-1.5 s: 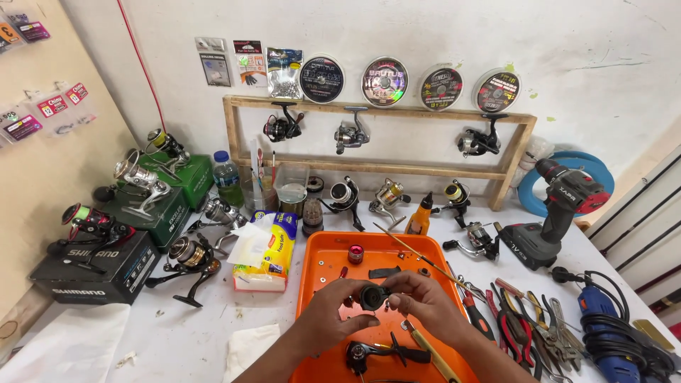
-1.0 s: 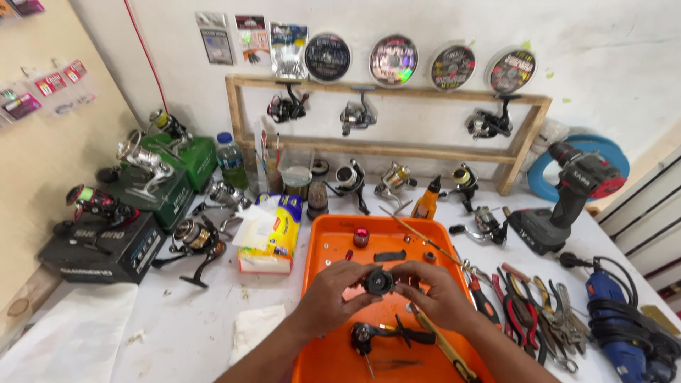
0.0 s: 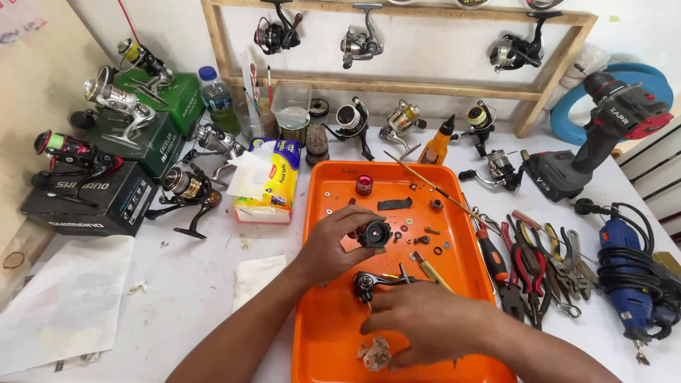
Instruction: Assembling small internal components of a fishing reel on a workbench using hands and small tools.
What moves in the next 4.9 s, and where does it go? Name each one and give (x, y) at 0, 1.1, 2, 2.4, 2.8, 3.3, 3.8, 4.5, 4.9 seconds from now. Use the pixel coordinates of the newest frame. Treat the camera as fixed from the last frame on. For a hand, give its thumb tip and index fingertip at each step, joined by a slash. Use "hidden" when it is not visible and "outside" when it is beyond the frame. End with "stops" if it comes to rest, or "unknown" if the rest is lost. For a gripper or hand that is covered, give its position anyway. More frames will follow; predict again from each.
black fishing reel rotor: (375, 234) (380, 246) (375, 275) (382, 266) (373, 267) (372, 237) (364, 269) (378, 241) (371, 245)
crumpled dirty tissue wad: (376, 353) (396, 246) (393, 273) (417, 229) (383, 256) (387, 233) (376, 259) (387, 255) (375, 253)
left hand: (383, 251)/(381, 220) (390, 257)/(390, 230) (389, 296)/(389, 271) (388, 287)/(393, 254) (388, 286)/(389, 256) (383, 239)/(371, 222) (371, 285)/(378, 262) (380, 251)/(387, 233) (368, 241)/(377, 235)
right hand: (392, 369)/(366, 332) (405, 250)/(396, 241) (385, 278)/(384, 275) (425, 236)/(424, 226) (384, 274)/(382, 263) (382, 264)/(376, 234) (378, 289)/(370, 268) (389, 246)/(383, 236) (381, 261)/(369, 242)

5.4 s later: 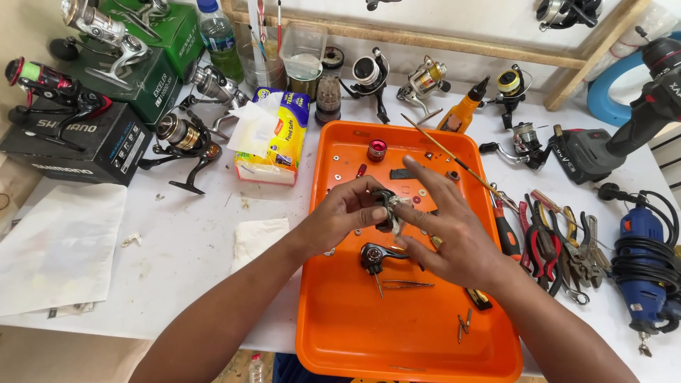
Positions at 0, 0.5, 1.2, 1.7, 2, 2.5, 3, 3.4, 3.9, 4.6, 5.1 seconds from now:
black fishing reel rotor: (384, 210) (388, 222) (390, 208) (393, 212) (394, 213) (404, 223) (395, 218) (399, 220) (401, 221) (409, 220) (405, 225)
crumpled dirty tissue wad: (397, 212) (398, 230) (409, 208) (408, 213) (410, 210) (420, 215) (422, 215) (430, 224) (430, 222) (431, 218) (427, 224)
left hand: (388, 212)/(392, 202) (393, 203)/(404, 230) (401, 215)/(408, 199) (396, 214)/(403, 218) (402, 226)/(406, 204) (404, 221)/(416, 213) (390, 205)/(410, 207) (392, 206)/(413, 213) (393, 206)/(408, 228) (414, 240)/(414, 202) (408, 238)/(413, 209)
right hand: (396, 238)/(387, 212) (394, 235)/(393, 221) (402, 220)/(401, 208) (400, 235)/(403, 217) (406, 229)/(409, 219) (419, 217)/(423, 197) (413, 219)/(411, 205) (409, 217)/(417, 216) (412, 219)/(415, 219) (424, 221)/(419, 213) (418, 233)/(416, 223)

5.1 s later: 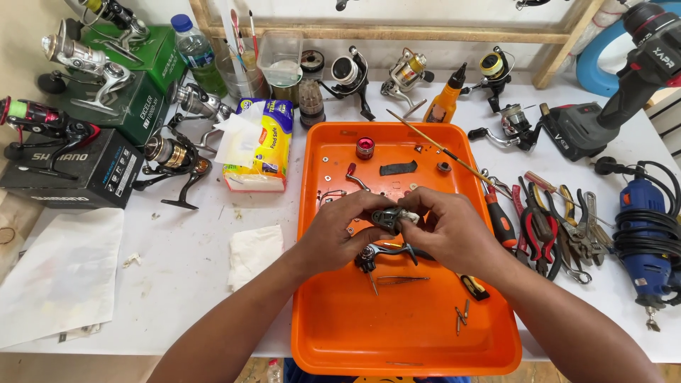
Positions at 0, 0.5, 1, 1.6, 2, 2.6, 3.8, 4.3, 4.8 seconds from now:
black fishing reel rotor: (386, 220) (384, 232) (378, 245) (390, 215) (386, 218) (382, 227) (390, 212) (388, 212) (389, 220)
crumpled dirty tissue wad: (411, 217) (403, 225) (393, 242) (412, 212) (416, 222) (400, 231) (417, 216) (413, 217) (409, 218)
left hand: (390, 233)/(392, 203) (386, 245)/(396, 224) (377, 247)/(395, 247) (389, 241)/(388, 195) (386, 232)/(389, 204) (381, 241)/(387, 219) (393, 235)/(392, 205) (387, 228)/(389, 208) (397, 240)/(391, 202)
right hand: (402, 227)/(400, 217) (393, 229)/(398, 218) (391, 232)/(389, 239) (403, 214)/(402, 202) (396, 214)/(396, 207) (390, 224)/(394, 220) (402, 212)/(410, 218) (401, 214)/(414, 223) (405, 208)/(403, 209)

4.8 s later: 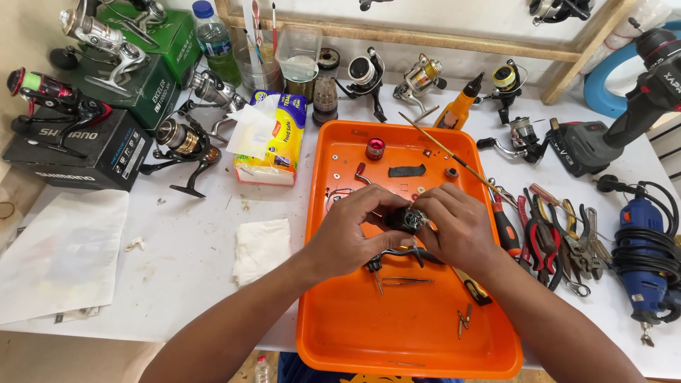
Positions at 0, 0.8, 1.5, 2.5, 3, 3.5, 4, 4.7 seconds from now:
black fishing reel rotor: (405, 220) (395, 215) (391, 219) (401, 224) (391, 223) (388, 223) (388, 223) (368, 216)
crumpled dirty tissue wad: (422, 220) (435, 198) (403, 218) (442, 205) (407, 229) (400, 242) (395, 252) (430, 184)
left hand: (413, 240)/(408, 202) (405, 229)/(396, 196) (404, 226)/(402, 203) (415, 238)/(409, 209) (406, 240)/(407, 210) (390, 227)/(393, 213) (394, 230)/(393, 209) (355, 181)/(405, 170)
right hand: (419, 210)/(417, 211) (443, 198)/(439, 177) (403, 225)/(405, 221) (443, 213)/(453, 212) (416, 226)/(410, 224) (398, 231)/(399, 232) (399, 236)/(394, 235) (439, 180)/(438, 173)

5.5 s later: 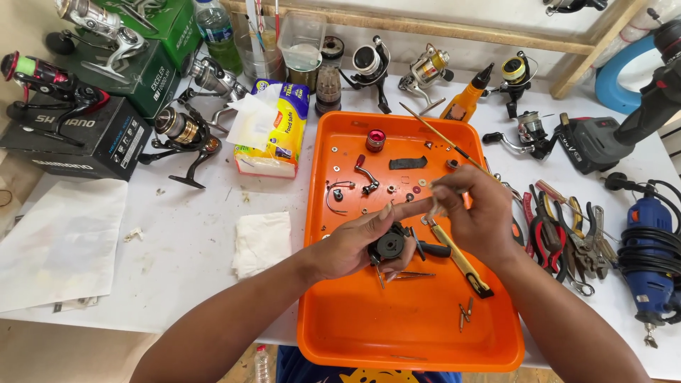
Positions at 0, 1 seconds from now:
black fishing reel rotor: (388, 245) (392, 225)
crumpled dirty tissue wad: (433, 206) (398, 225)
left hand: (388, 206)/(437, 202) (386, 201)/(410, 201)
right hand: (435, 186)/(435, 182) (397, 232)/(402, 224)

